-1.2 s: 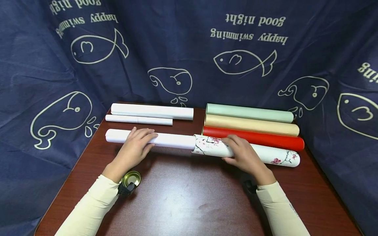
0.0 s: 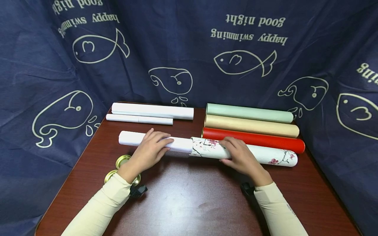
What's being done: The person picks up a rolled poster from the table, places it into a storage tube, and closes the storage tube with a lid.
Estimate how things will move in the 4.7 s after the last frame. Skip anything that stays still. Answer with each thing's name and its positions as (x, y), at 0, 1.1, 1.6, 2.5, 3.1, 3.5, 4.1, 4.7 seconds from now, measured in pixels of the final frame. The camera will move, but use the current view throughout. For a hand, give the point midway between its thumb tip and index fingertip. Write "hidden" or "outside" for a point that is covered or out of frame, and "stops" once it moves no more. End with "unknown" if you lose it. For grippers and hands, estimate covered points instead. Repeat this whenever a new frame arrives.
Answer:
wide white rolled poster: (165, 143) (176, 146) (177, 147) (178, 146) (182, 146) (182, 147) stops
left hand: (175, 144) (186, 147) (187, 146) (158, 145) (169, 145) (177, 147) (186, 148) (186, 150)

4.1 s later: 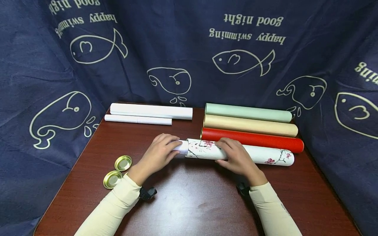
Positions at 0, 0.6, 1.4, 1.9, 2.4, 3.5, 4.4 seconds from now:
left hand: (184, 148) (184, 150) (172, 148) (182, 149) (187, 150) (186, 151) (136, 156)

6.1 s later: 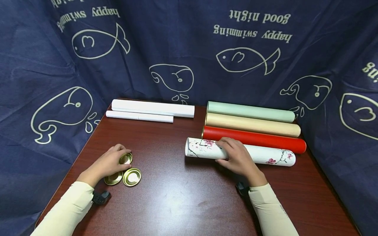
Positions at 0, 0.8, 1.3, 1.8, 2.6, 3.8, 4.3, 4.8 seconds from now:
white floral storage tube: (240, 153) (240, 153) (240, 152) (241, 153) (241, 153) (241, 153) (244, 155) (257, 158)
gold metal lid: (125, 159) (139, 149) (156, 147) (175, 147) (185, 147) (188, 147) (190, 152) (202, 148)
left hand: (133, 159) (148, 148) (164, 147) (183, 147) (192, 147) (194, 148) (197, 153) (174, 154)
right hand: (220, 152) (220, 152) (220, 152) (221, 152) (221, 153) (220, 153) (222, 157) (233, 155)

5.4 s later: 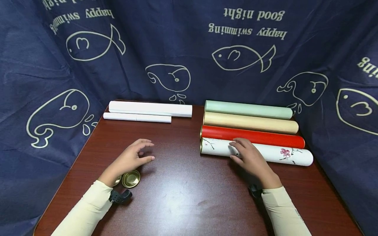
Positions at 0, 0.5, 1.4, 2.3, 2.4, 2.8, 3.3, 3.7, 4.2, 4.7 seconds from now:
left hand: (157, 152) (153, 153) (155, 155) (151, 148) (151, 147) (149, 140) (144, 134) (142, 132) (142, 129) (141, 121)
right hand: (234, 151) (234, 150) (235, 154) (234, 158) (235, 158) (235, 159) (235, 161) (235, 162) (237, 156) (245, 136)

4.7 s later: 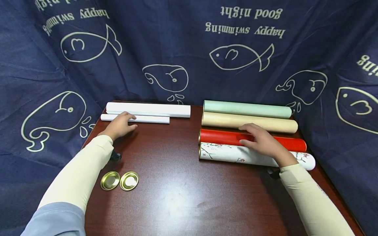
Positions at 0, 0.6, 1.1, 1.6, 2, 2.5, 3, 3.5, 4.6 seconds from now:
thin white rolled poster: (135, 119) (135, 119) (135, 120) (135, 121) (136, 122) (136, 124) (136, 123) (138, 123) (143, 124)
beige storage tube: (249, 122) (249, 122) (249, 122) (249, 122) (249, 122) (248, 122) (248, 120) (249, 116) (262, 149)
left hand: (139, 122) (142, 120) (142, 121) (141, 122) (143, 122) (144, 124) (146, 122) (147, 123) (149, 125)
right hand: (244, 136) (243, 121) (240, 119) (237, 120) (236, 120) (235, 121) (235, 119) (234, 116) (242, 146)

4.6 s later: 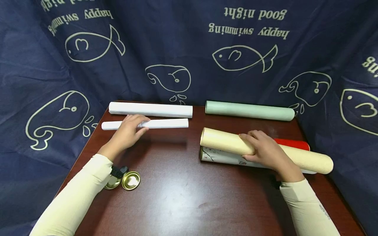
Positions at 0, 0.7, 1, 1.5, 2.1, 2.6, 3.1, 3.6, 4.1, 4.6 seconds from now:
white floral storage tube: (254, 164) (274, 156) (260, 147) (254, 138) (251, 130) stops
gold metal lid: (201, 154) (201, 154) (201, 145) (202, 128) stops
thin white rolled poster: (145, 124) (148, 126) (149, 128) (149, 131) (151, 133) (160, 136) (167, 138) (170, 140) (175, 141) (179, 143)
beige storage tube: (265, 150) (257, 157) (250, 153) (247, 150) (244, 147) (241, 148) stops
red storage tube: (282, 142) (282, 142) (253, 133) (250, 124) (249, 117) stops
left hand: (152, 125) (155, 127) (156, 129) (156, 132) (158, 135) (168, 138) (176, 140) (181, 142) (186, 143) (189, 144)
right hand: (245, 147) (239, 153) (237, 151) (234, 148) (233, 146) (230, 148) stops

